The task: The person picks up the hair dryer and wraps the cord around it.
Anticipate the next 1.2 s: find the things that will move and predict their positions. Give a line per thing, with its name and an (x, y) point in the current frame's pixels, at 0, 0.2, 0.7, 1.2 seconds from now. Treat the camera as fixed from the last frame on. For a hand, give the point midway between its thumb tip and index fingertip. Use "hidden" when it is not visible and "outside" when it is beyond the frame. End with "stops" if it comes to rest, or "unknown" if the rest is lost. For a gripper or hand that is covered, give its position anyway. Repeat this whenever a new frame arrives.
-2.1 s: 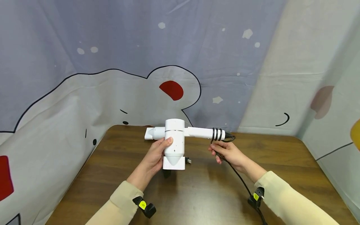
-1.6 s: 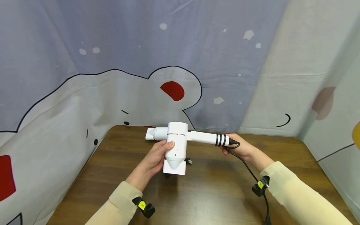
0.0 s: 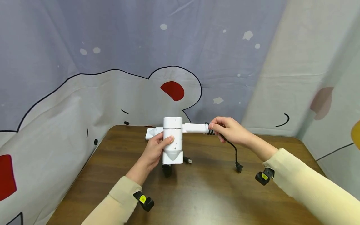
white hair dryer with black cord: (174, 134) (174, 130) (174, 126) (175, 127)
left hand: (174, 136) (173, 133) stops
right hand: (209, 128) (208, 128) (208, 132) (206, 140)

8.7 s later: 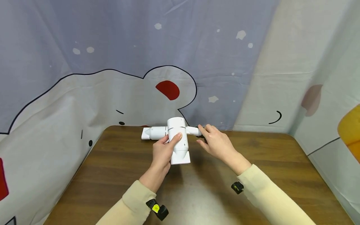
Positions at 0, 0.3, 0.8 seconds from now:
white hair dryer with black cord: (179, 136) (182, 136) (187, 140)
left hand: (179, 134) (184, 134) (188, 138)

